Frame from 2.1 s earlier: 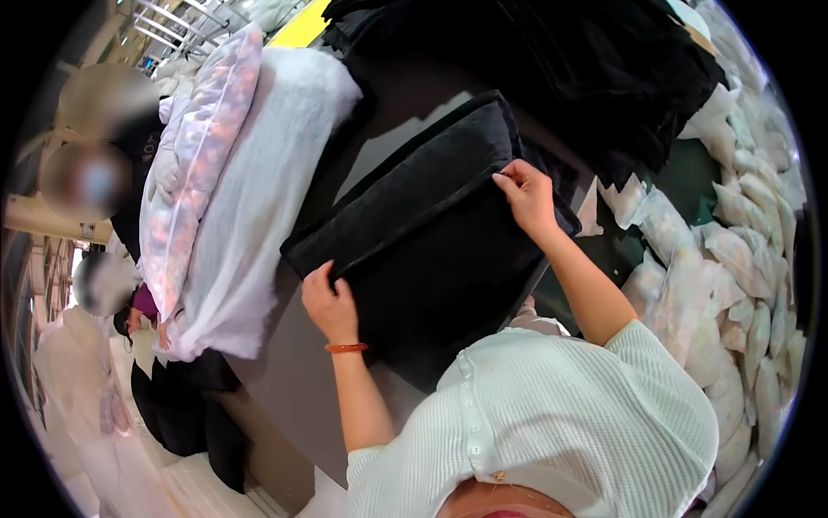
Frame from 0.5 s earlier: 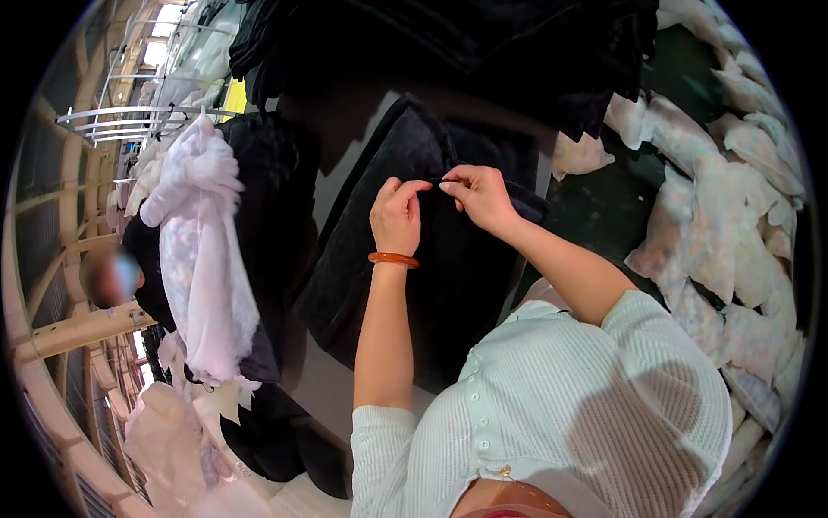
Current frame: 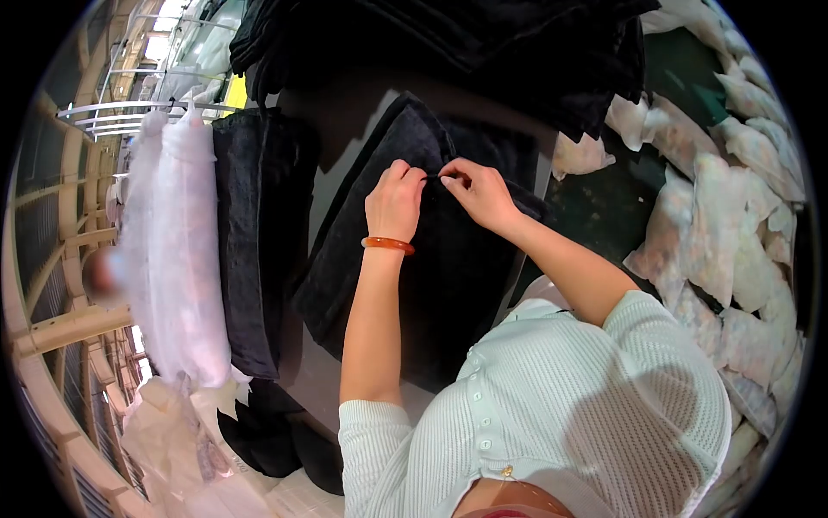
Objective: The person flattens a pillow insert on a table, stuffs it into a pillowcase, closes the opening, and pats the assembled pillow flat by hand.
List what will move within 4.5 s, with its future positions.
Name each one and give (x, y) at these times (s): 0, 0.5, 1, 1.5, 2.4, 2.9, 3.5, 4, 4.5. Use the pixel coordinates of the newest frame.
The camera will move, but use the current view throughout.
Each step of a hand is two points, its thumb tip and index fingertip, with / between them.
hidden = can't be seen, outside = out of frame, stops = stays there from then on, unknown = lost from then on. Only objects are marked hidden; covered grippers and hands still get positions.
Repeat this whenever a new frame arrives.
stuffed black plush pillow: (417, 246) (415, 242) (415, 242) (416, 241) (416, 246) (411, 248) (377, 290) (359, 287) (349, 327)
left hand: (420, 180)/(422, 171) (413, 165)/(414, 171) (418, 171)/(421, 169) (427, 182)/(418, 176) (415, 202)/(410, 203) (419, 210)/(419, 206) (341, 362)/(334, 356) (303, 367)/(309, 352) (285, 419)/(286, 405)
right hand: (446, 180)/(447, 181) (440, 193)/(442, 185) (442, 171)/(442, 165) (442, 171)/(445, 166) (443, 192)/(444, 159) (449, 183)/(445, 159) (431, 232)/(418, 217) (396, 165)/(394, 120) (389, 159)/(364, 145)

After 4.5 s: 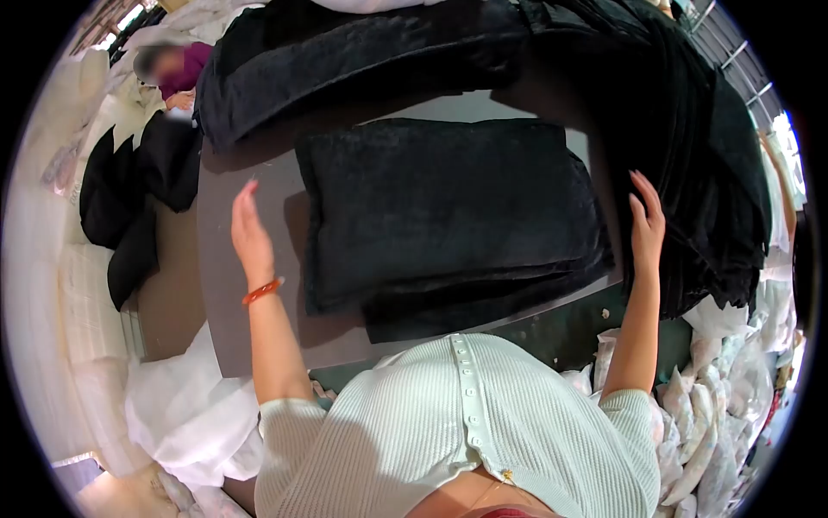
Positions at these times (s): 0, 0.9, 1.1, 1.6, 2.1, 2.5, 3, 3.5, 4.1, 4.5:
stuffed black plush pillow: (446, 207) (428, 195) (440, 190) (471, 198) (445, 191) (437, 200) (428, 200) (465, 196) (457, 185) (451, 192)
left hand: (245, 196)/(256, 183) (439, 203)/(427, 164) (441, 173)/(429, 139) (407, 212)/(408, 171) (404, 197)/(400, 154) (403, 215)/(397, 175) (467, 231)/(451, 183) (467, 221)/(456, 179) (393, 164)/(374, 138) (391, 190)/(370, 152)
right hand: (633, 198)/(633, 175) (477, 203)/(475, 157) (470, 174)/(470, 137) (454, 251)/(438, 204) (445, 227)/(426, 185) (443, 243)/(426, 203) (483, 206)/(477, 169) (490, 211)/(486, 171) (487, 162)/(497, 129) (422, 175)/(418, 134)

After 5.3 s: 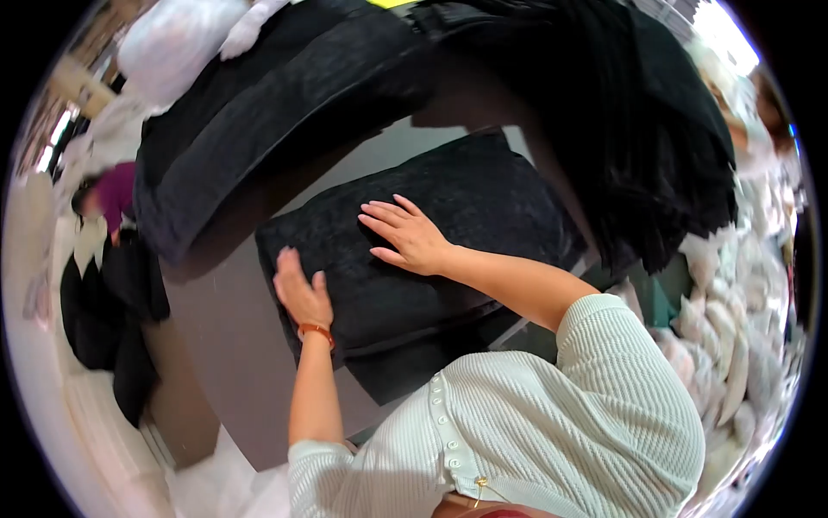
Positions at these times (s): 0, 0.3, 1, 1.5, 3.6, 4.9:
stuffed black plush pillow: (401, 246) (409, 251) (421, 305) (441, 272) (553, 358) hidden
left hand: (323, 271)/(292, 250) (288, 302)/(288, 313) (348, 338)/(312, 305) (375, 319)/(351, 287) (403, 388)/(362, 360) (665, 316)/(662, 300)
right hand: (376, 253)/(363, 217) (528, 204)/(539, 205) (446, 282)/(434, 240) (430, 282)/(422, 238) (630, 383)/(610, 370) (789, 270)/(785, 262)

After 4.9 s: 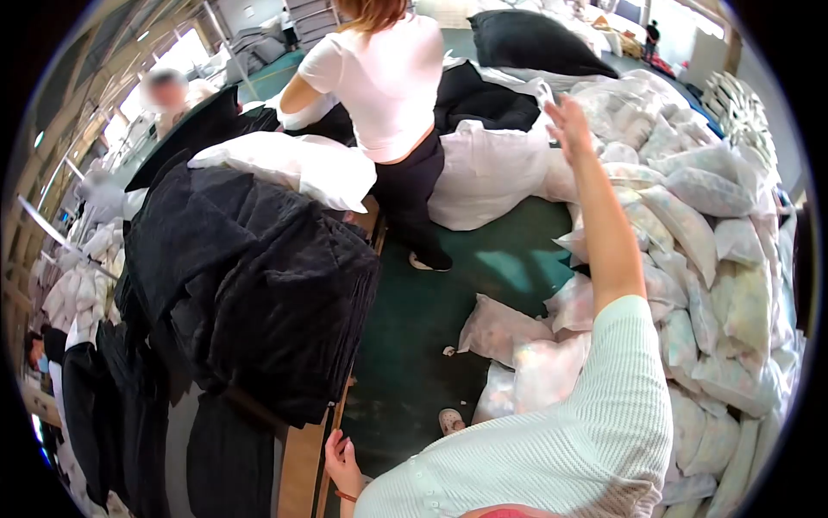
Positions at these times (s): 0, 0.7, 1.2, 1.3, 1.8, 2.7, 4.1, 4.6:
white pillow insert with pastel filling: (554, 372) (554, 372) (554, 372) (554, 372) (554, 372) (533, 400) (236, 493) outside
left hand: (352, 443)/(338, 429) (310, 478)/(303, 468) outside/(236, 516) outside/(242, 517) (282, 504)/(259, 488) (271, 503)/(238, 487) outside outside
right hand: (566, 105)/(555, 104) (454, 412)/(454, 416) (321, 478)/(322, 476) (321, 490)/(322, 487) (453, 491)/(455, 493) (534, 430)/(539, 431) (180, 490)/(168, 483) (216, 489)/(210, 466)

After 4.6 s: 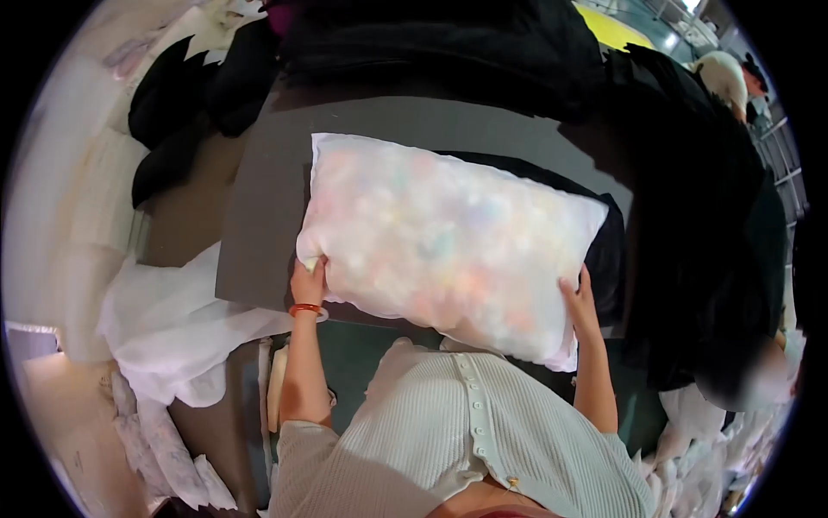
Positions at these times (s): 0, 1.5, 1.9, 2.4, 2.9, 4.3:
white pillow insert with pastel filling: (446, 246) (447, 220) (438, 218) (439, 217) (444, 223) (514, 214)
left hand: (318, 254)/(297, 246) (410, 197)/(401, 164) (432, 212)/(426, 181) (381, 217)/(364, 188) (377, 200)/(366, 170) (529, 281)/(541, 245)
right hand: (561, 276)/(580, 255) (480, 212)/(479, 178) (488, 222)/(494, 188) (477, 218)/(483, 185) (499, 210)/(508, 176) (551, 210)/(554, 200)

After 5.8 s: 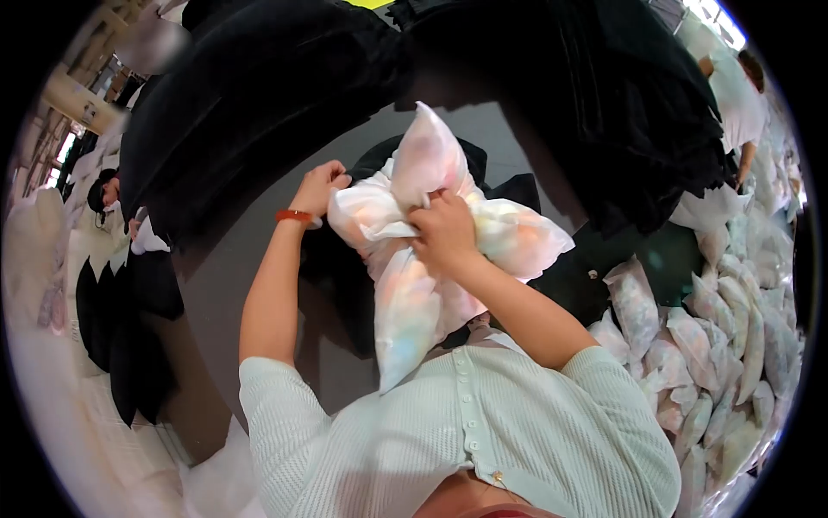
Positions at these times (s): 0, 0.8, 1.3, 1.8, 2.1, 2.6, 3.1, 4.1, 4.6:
white pillow insert with pastel filling: (427, 240) (437, 236) (443, 238) (439, 245) (445, 238) (456, 227) (450, 233) (394, 262) (426, 251)
black plush pillowcase: (356, 265) (466, 176) (462, 163) (511, 128) (514, 124) (495, 112) (419, 145) (366, 180) (370, 186)
left hand: (347, 178)/(341, 179) (382, 155)/(379, 147) (402, 128)/(393, 132) (448, 113)/(435, 118) (470, 119)/(459, 120) (472, 124)/(459, 125) (484, 146)/(473, 148) (283, 256)/(295, 258) (331, 247)/(321, 234)
right hand: (409, 240)/(412, 228) (410, 240)/(422, 214) (429, 205)/(456, 152) (448, 166)/(478, 139) (445, 164)/(465, 143) (453, 163)/(465, 141) (460, 147)/(467, 133) (323, 288)/(318, 242) (368, 227)/(363, 200)

